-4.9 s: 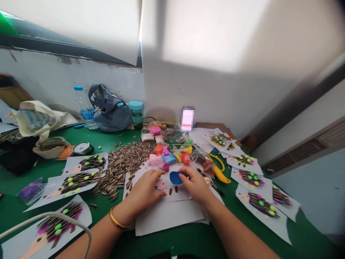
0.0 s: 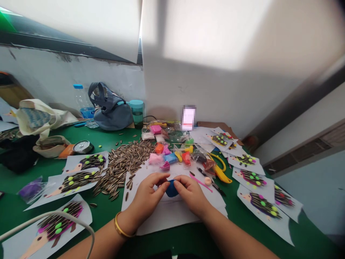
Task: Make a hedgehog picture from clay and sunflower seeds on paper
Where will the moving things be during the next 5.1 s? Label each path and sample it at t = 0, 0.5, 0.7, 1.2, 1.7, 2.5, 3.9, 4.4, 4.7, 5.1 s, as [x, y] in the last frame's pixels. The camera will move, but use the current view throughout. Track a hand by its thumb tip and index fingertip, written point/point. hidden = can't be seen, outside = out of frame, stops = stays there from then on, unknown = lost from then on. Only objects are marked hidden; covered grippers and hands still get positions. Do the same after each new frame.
flat blue clay piece: [172, 189] [171, 188] [171, 187] [176, 181] [173, 183] [168, 180] [170, 185] [171, 184] [171, 183] [171, 186]
left hand: [168, 183]/[170, 178] [167, 180]/[170, 180] [169, 181]/[170, 180] [164, 192]/[169, 173] [163, 195]/[169, 177] [165, 179]/[165, 175] [166, 180]/[166, 176] stops
right hand: [174, 182]/[171, 186] [172, 185]/[170, 184] [172, 185]/[170, 182] [177, 176]/[175, 176] [173, 177]/[171, 180] [168, 180]/[171, 178] [171, 178]/[170, 182] [170, 176]/[171, 181] [171, 174]/[171, 179] [170, 177]/[168, 180]

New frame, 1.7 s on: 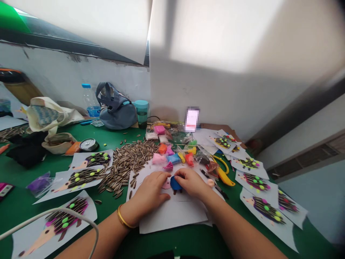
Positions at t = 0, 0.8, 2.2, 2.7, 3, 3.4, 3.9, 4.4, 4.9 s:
left hand: [166, 194]/[172, 177] [169, 179]/[168, 175] [169, 180]/[170, 175] [169, 180]/[172, 174] [169, 180]/[172, 173] [171, 182]/[176, 174] [167, 178]/[170, 171] [168, 194]/[172, 174] [168, 194]/[170, 179]
right hand: [176, 177]/[174, 180] [172, 180]/[175, 178] [174, 178]/[173, 182] [174, 176]/[174, 181] [175, 174]/[174, 179] [173, 177]/[172, 180] [178, 172]/[179, 173] [174, 176]/[172, 177] [176, 177]/[173, 178]

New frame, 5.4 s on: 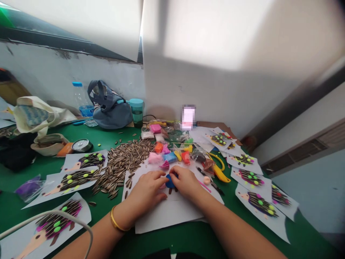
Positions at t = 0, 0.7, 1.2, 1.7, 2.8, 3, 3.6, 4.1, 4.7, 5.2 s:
left hand: [163, 195]/[169, 183] [163, 200]/[172, 187] [163, 200]/[175, 186] [166, 200]/[176, 187] [169, 200]/[176, 187] [169, 200]/[176, 187] [167, 201]/[175, 187] stops
right hand: [172, 175]/[170, 177] [179, 179]/[173, 167] [180, 177]/[180, 177] [179, 175]/[178, 176] [182, 196]/[177, 185] [182, 194]/[178, 183] [179, 190]/[177, 178] [176, 188]/[175, 176] [178, 182]/[173, 175] [177, 182]/[172, 174]

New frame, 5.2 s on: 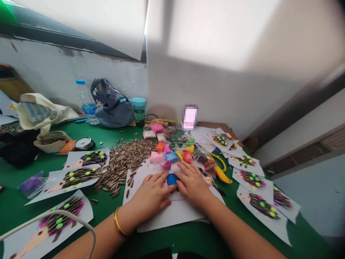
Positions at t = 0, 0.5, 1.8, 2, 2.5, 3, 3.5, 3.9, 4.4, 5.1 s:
left hand: [168, 201]/[177, 186] [168, 199]/[174, 183] [161, 183]/[168, 169] [161, 183]/[169, 168] [161, 182]/[169, 168] [162, 182]/[168, 169] [162, 183]/[169, 169] [161, 182]/[169, 168] [163, 186]/[170, 169] [165, 193]/[170, 170]
right hand: [179, 182]/[173, 174] [176, 182]/[170, 173] [175, 183]/[167, 176] [175, 182]/[167, 175] [176, 185]/[168, 179] [177, 190]/[168, 187] [177, 192]/[166, 188] [179, 189]/[170, 188] [179, 191]/[170, 188] [183, 184]/[174, 176]

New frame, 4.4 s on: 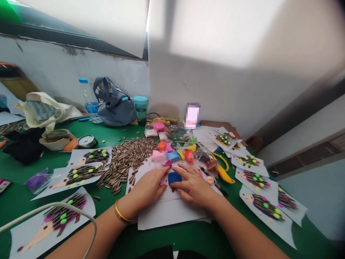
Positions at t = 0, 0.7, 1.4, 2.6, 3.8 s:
left hand: [164, 185]/[171, 168] [166, 192]/[172, 169] stops
right hand: [181, 190]/[171, 187] [184, 183]/[176, 175] [182, 180]/[175, 171] [176, 184]/[169, 178] [175, 182]/[169, 173]

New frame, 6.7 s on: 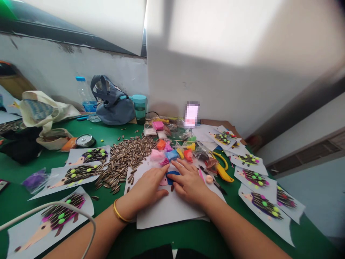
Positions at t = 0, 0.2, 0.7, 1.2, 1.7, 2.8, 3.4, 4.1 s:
right hand: [175, 184]/[167, 177] [174, 183]/[167, 177] [174, 182]/[166, 174] [173, 182]/[165, 174] [173, 183]/[166, 176] [182, 179]/[174, 173] [183, 177]/[176, 171] [178, 185]/[170, 178]

